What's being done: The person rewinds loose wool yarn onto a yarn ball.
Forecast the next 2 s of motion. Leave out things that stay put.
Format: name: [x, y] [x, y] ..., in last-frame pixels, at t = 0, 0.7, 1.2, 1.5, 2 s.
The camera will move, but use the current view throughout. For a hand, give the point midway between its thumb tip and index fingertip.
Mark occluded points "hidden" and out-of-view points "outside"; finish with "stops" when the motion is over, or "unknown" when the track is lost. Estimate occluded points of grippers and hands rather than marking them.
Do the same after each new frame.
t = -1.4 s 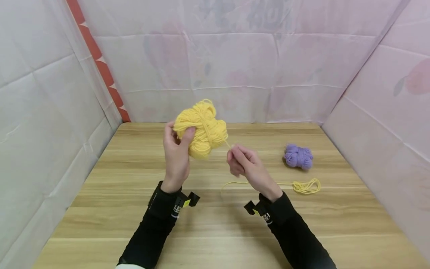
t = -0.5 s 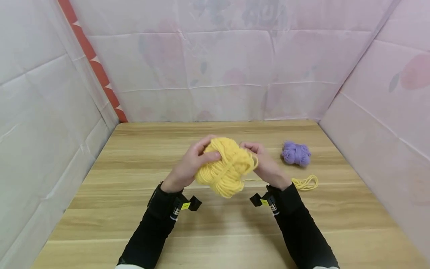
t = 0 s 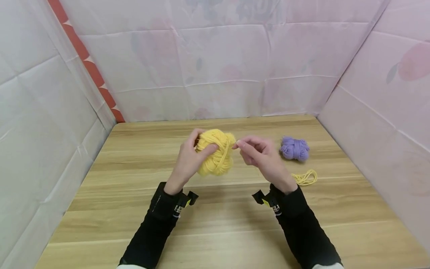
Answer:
yellow yarn ball: hidden [209, 136] [213, 137] [216, 149] [216, 167]

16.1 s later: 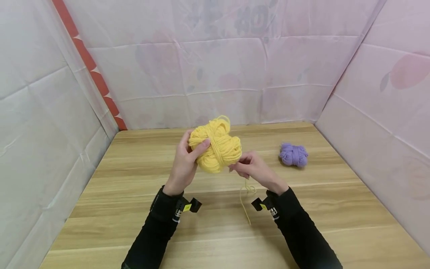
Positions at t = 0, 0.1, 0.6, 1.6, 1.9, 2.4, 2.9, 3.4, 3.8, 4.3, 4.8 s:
yellow yarn ball: [215, 145] [219, 150] [232, 175] [213, 145] [215, 148] [226, 172] [222, 171] [216, 151] [212, 144] [219, 154] hidden
left hand: [213, 138] [218, 141] [241, 168] [210, 137] [214, 139] [233, 163] [234, 164] [219, 143] [209, 135] [217, 140] unknown
right hand: [237, 169] [242, 168] [252, 154] [232, 173] [236, 172] [247, 166] [249, 157] [234, 171] [233, 174] [242, 164] unknown

